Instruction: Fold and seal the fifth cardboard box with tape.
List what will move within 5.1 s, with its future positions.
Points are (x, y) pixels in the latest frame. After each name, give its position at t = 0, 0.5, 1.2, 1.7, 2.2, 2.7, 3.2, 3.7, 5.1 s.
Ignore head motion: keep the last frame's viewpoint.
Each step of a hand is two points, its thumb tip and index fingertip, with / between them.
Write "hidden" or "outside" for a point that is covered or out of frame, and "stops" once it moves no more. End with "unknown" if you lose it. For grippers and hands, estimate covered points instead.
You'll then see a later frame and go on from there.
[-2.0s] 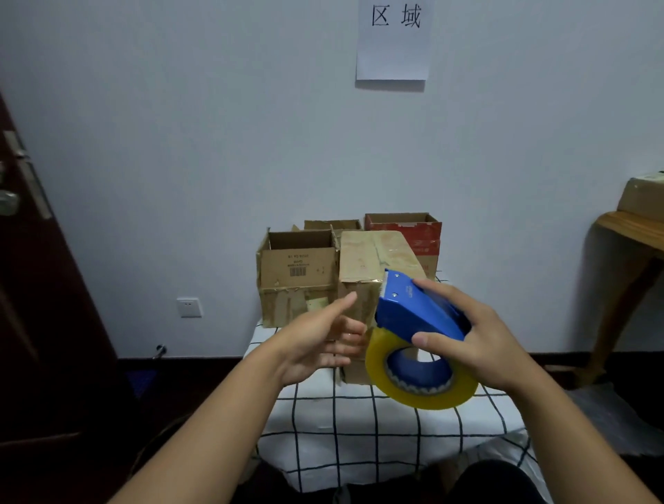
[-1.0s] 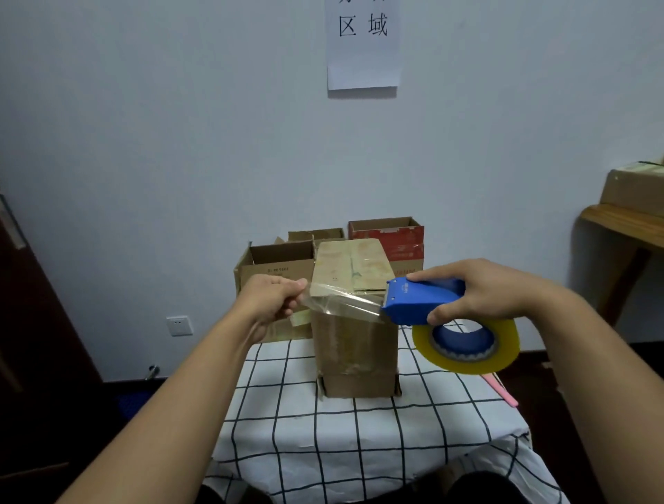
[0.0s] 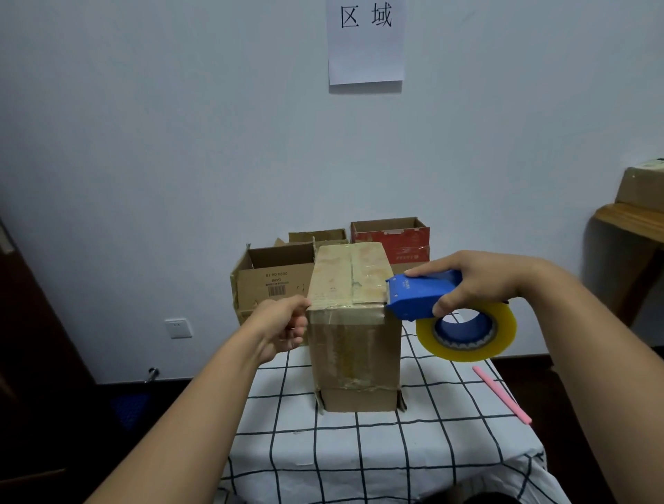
blue tape dispenser with yellow tape roll: (453, 314) (447, 317) (453, 318) (480, 332) (493, 392) (439, 365) (435, 371) (427, 221) (371, 241)
left hand: (309, 303)/(308, 315) (304, 297)/(306, 300) (378, 322)/(382, 288) (380, 315)/(386, 289) (374, 320)/(391, 287) (384, 333)/(406, 295) (389, 338)/(392, 281) (317, 301)/(322, 297) (309, 316)/(305, 312)
right hand: (427, 311)/(401, 274) (423, 312)/(399, 274) (433, 310)/(409, 272) (456, 330)/(428, 290) (464, 395)/(435, 360) (419, 346)/(444, 314) (418, 351)/(439, 330) (420, 205)/(457, 179) (363, 229)/(389, 201)

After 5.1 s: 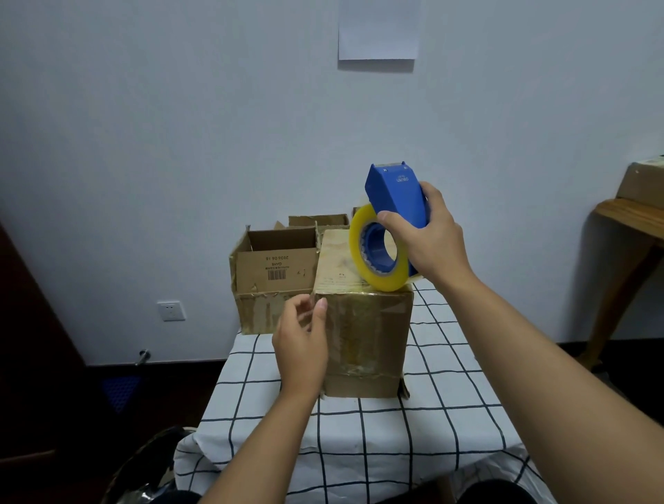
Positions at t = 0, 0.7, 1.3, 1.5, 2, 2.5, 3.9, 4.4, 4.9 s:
blue tape dispenser with yellow tape roll: (390, 224) (389, 227) (389, 226) (394, 226) (423, 222) (420, 221) (418, 221) (457, 269) (455, 326)
brown cardboard box with white label: (364, 312) (364, 312) (361, 312) (363, 312) (363, 310) (363, 309) (361, 311) (362, 309) (347, 261)
left hand: (321, 301)/(316, 297) (308, 300)/(311, 298) (350, 296)/(301, 268) (367, 294)/(342, 280) (398, 303)/(362, 282) (413, 300)/(367, 286) (381, 320)/(355, 277) (412, 320)/(361, 273) (360, 260)/(294, 241)
right hand: (384, 211)/(410, 183) (382, 211)/(409, 183) (381, 212)/(407, 185) (387, 210)/(416, 184) (417, 212)/(450, 186) (412, 213)/(445, 185) (409, 214)/(445, 181) (443, 260)/(484, 234) (450, 314)/(466, 303)

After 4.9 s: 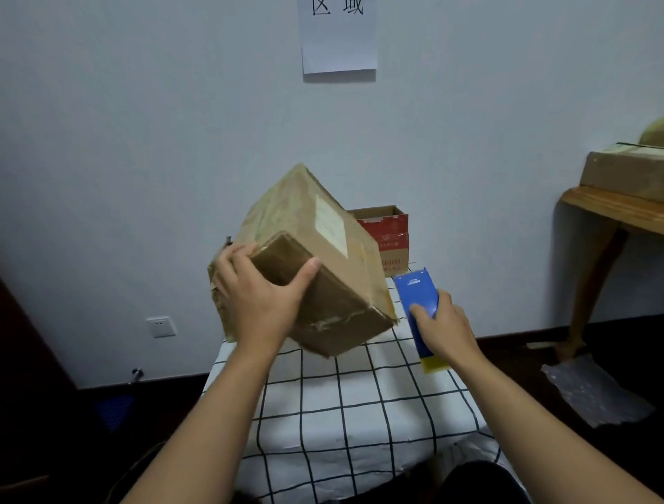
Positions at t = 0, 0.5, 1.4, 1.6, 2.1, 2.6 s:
blue tape dispenser with yellow tape roll: (422, 317) (395, 377) (397, 389) stops
brown cardboard box with white label: (309, 262) (286, 246) (375, 238) (382, 237) (369, 262) (364, 282)
left hand: (316, 260)/(258, 247) (212, 258)/(202, 270) (300, 278)/(300, 276) (349, 281)/(325, 260) (373, 329)/(359, 295) (331, 296)/(319, 283)
right hand: (416, 306)/(431, 295) (374, 395)/(375, 361) (399, 276)/(403, 275) (405, 265)/(409, 263) (412, 260)/(415, 262) (422, 287)/(434, 279)

